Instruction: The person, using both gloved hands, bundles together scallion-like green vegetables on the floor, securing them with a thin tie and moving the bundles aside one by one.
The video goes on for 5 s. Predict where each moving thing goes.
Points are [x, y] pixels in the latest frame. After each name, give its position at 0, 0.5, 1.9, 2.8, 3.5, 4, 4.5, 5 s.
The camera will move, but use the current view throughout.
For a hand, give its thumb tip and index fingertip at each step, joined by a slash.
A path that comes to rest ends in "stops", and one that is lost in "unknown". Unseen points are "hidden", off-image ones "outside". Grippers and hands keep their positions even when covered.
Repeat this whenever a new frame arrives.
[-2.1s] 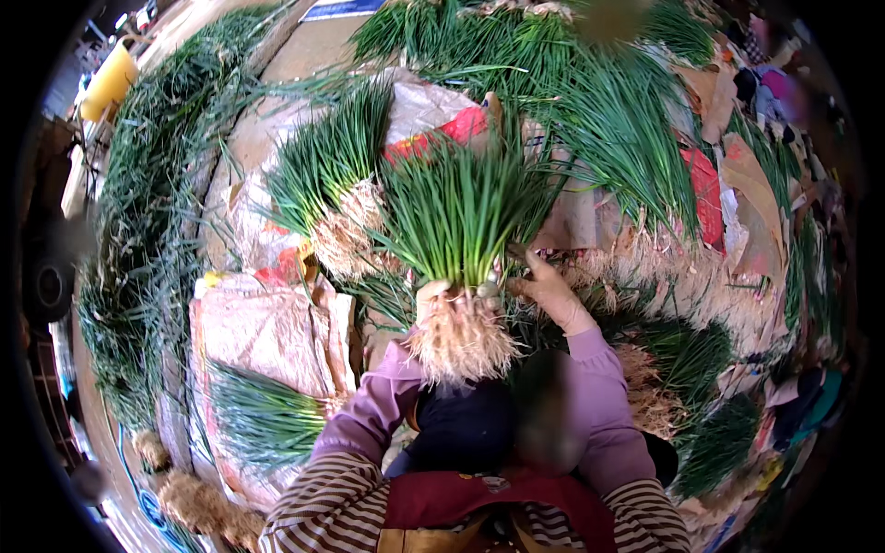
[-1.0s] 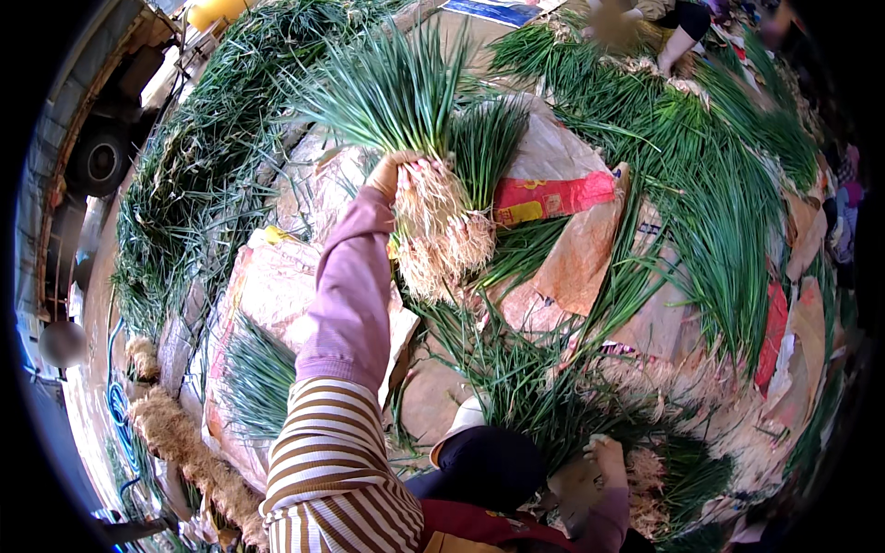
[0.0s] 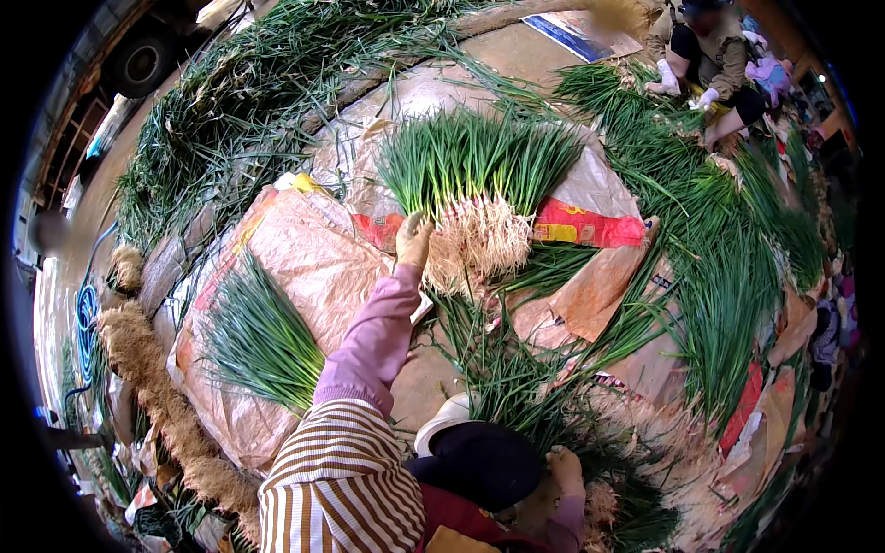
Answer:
small bunch of scallions: hidden hidden hidden [599, 404] [587, 413] [589, 406] [567, 354] [574, 352]
left hand: [432, 226]/[421, 211] [429, 375]/[429, 367] [505, 378]/[509, 371] [595, 421]/[594, 421] [577, 443]/[575, 448] [584, 428]/[575, 436] [558, 378]/[560, 376] [569, 377]/[570, 375]
right hand: [551, 456]/[555, 449] [520, 459]/[523, 453] [552, 434]/[551, 435] [585, 441]/[579, 444] [570, 437]/[560, 437] [566, 453]/[563, 454] [638, 426]/[639, 421] [671, 399]/[674, 397]

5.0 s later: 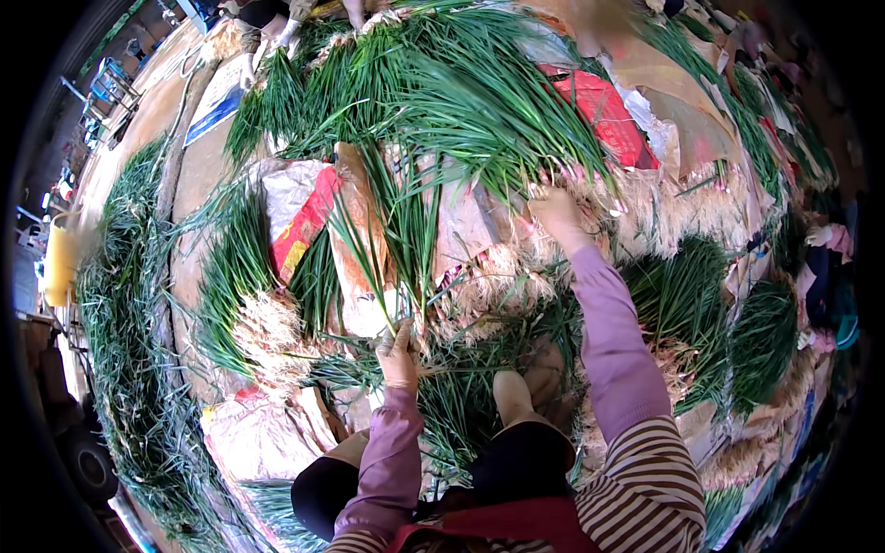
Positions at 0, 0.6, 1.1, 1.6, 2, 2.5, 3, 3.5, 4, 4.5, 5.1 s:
small bunch of scallions: [384, 307] [415, 297] [422, 291] [420, 291] [425, 290] [430, 307] [447, 314] [449, 313] [420, 303] [445, 311] [409, 311]
left hand: [405, 325]/[409, 320] [423, 327]/[417, 314] [428, 321]/[424, 308] [424, 316]/[420, 303] [434, 319]/[433, 307] [459, 327]/[463, 326] [484, 346]/[488, 349] [469, 342]/[466, 341] [433, 323]/[444, 317] [466, 332]/[469, 334] [425, 321]/[436, 321]
right hand: [533, 206]/[539, 198] [510, 261]/[508, 255] [475, 257]/[480, 252] [504, 310]/[502, 310] [532, 208]/[538, 202] [485, 323]/[482, 332] [465, 315]/[461, 317] [488, 333]/[491, 331] [530, 224]/[537, 214] [479, 332]/[481, 341] [492, 314]/[496, 312]

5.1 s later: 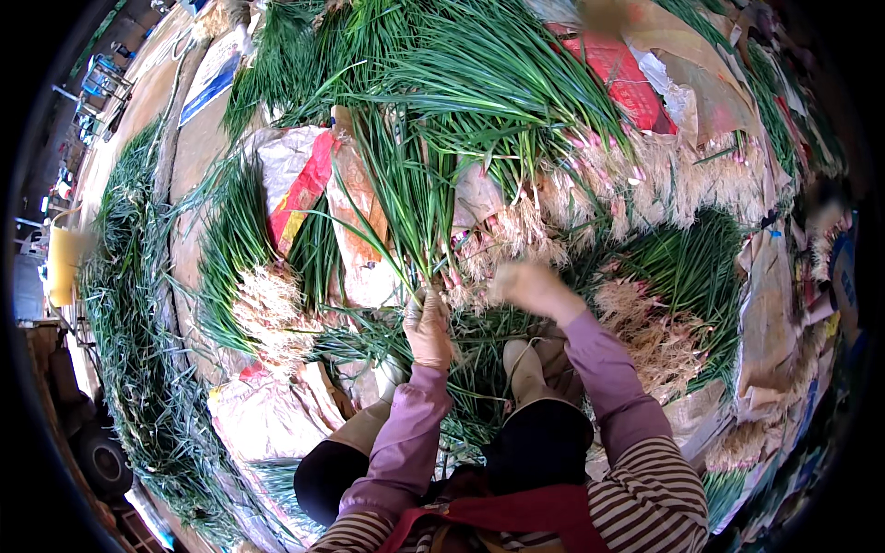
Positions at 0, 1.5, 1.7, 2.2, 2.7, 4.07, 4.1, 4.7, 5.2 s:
small bunch of scallions: [412, 281] [272, 279] [260, 288] [383, 278] [409, 280] [453, 301] [454, 302] [451, 294] [437, 292]
left hand: [430, 291]/[441, 291] [268, 318]/[261, 286] [270, 319]/[265, 297] [403, 277]/[416, 270] [440, 288]/[442, 273] [493, 316]/[490, 322] [492, 315]/[490, 321] [472, 302]/[483, 308] [470, 304]/[472, 295]
right hand: [501, 282]/[505, 280] [514, 216]/[515, 218] [516, 373]/[518, 372] [489, 264]/[500, 260] [520, 201]/[526, 199] [494, 348]/[504, 343] [497, 360]/[508, 352] [468, 296]/[469, 290] [509, 284]/[513, 283]

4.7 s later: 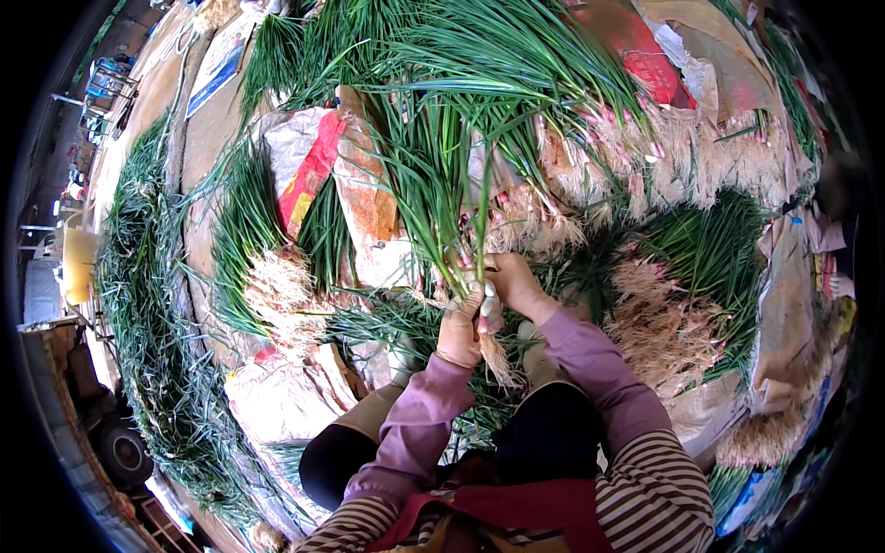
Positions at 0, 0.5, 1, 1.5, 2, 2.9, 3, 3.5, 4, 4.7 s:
small bunch of scallions: [455, 276] [443, 273] [452, 285] [451, 287] [470, 299] [430, 285] [421, 288] [463, 285] stops
left hand: [476, 285]/[489, 291] [477, 285]/[479, 275] [485, 294]/[489, 296] [479, 302]/[479, 299] [495, 318]/[496, 309] [457, 291]/[460, 286] [443, 286]/[449, 282] [495, 297]/[497, 301] [497, 298]/[498, 306] [484, 297]/[489, 294]
right hand: [476, 276]/[476, 271] [518, 264]/[522, 262] [491, 280]/[492, 278] [510, 305]/[524, 298] [505, 278]/[500, 279] [528, 301]/[534, 297] [526, 272]/[531, 267] [493, 282]/[499, 282] [493, 263]/[487, 261] [474, 234]/[464, 228]

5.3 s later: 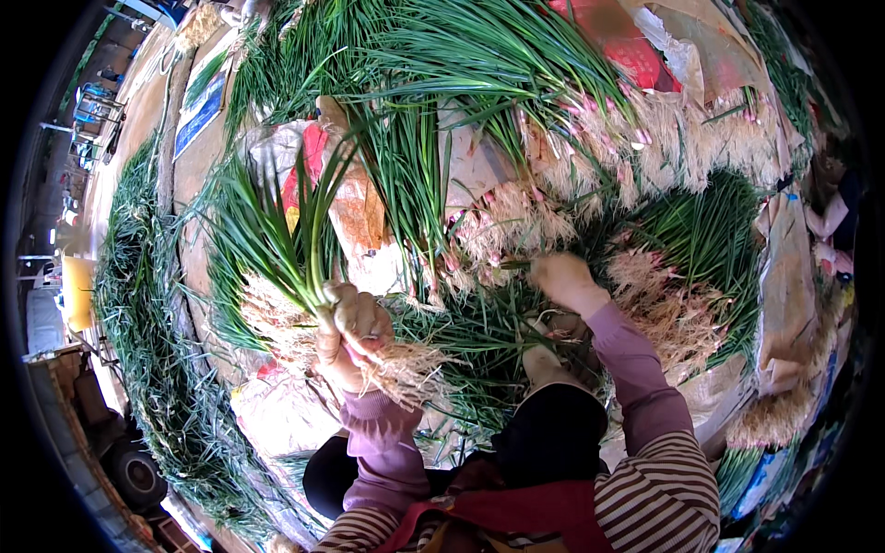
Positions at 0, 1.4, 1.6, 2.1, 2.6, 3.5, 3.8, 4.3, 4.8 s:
small bunch of scallions: [307, 290] [433, 278] [442, 282] [393, 296] [421, 282] [346, 297] [333, 293] [368, 288] [409, 287]
left hand: [324, 314]/[331, 285] [466, 284]/[467, 280] [480, 299]/[483, 301] [424, 285]/[434, 288] [457, 292]/[465, 290] [380, 283]/[384, 278] [365, 277]/[372, 274] [403, 283]/[404, 275] [444, 291]/[446, 301]
right hand: [535, 279]/[542, 274] [513, 172]/[520, 169] [482, 278]/[485, 279] [513, 278]/[523, 278] [511, 250]/[518, 249] [573, 131]/[587, 106] [564, 199]/[548, 160] [508, 187]/[516, 191] [434, 274]/[446, 276]

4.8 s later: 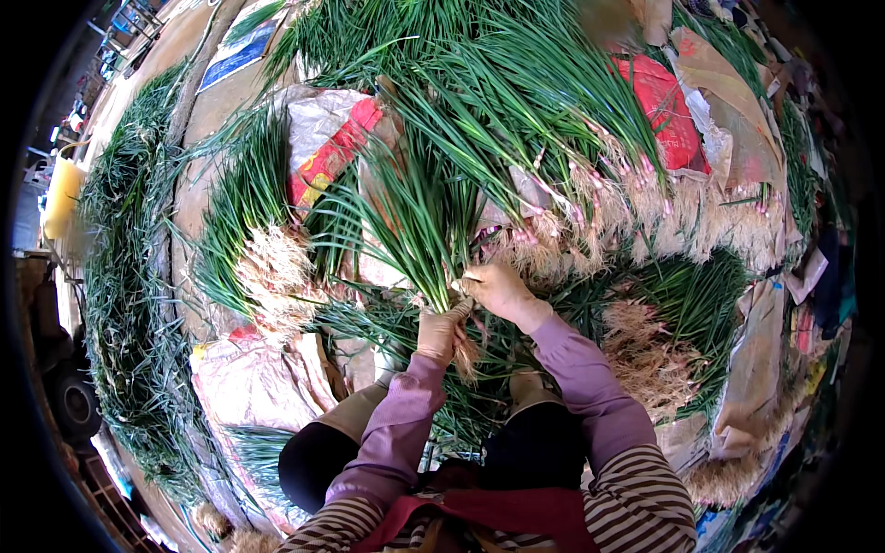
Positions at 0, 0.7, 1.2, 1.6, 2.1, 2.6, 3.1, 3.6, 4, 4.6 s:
small bunch of scallions: [433, 285] [448, 295] [429, 288] [446, 290] [434, 292] [450, 295] [457, 300] [455, 299] [453, 301] [446, 296]
left hand: [467, 296]/[465, 307] [477, 304]/[484, 318] [460, 290]/[463, 308] [473, 302]/[480, 312] [461, 304]/[467, 299] [480, 306]/[482, 317] [485, 315]/[482, 327] [483, 312]/[481, 325] [484, 315]/[480, 326] [478, 313]/[473, 318]
right hand: [461, 279]/[469, 283] [472, 278]/[470, 281] [543, 217]/[552, 217] [488, 283]/[490, 284] [571, 190]/[580, 188] [494, 277]/[494, 278] [491, 289]/[488, 296] [494, 312]/[498, 314] [476, 305]/[471, 294] [469, 299]/[472, 295]

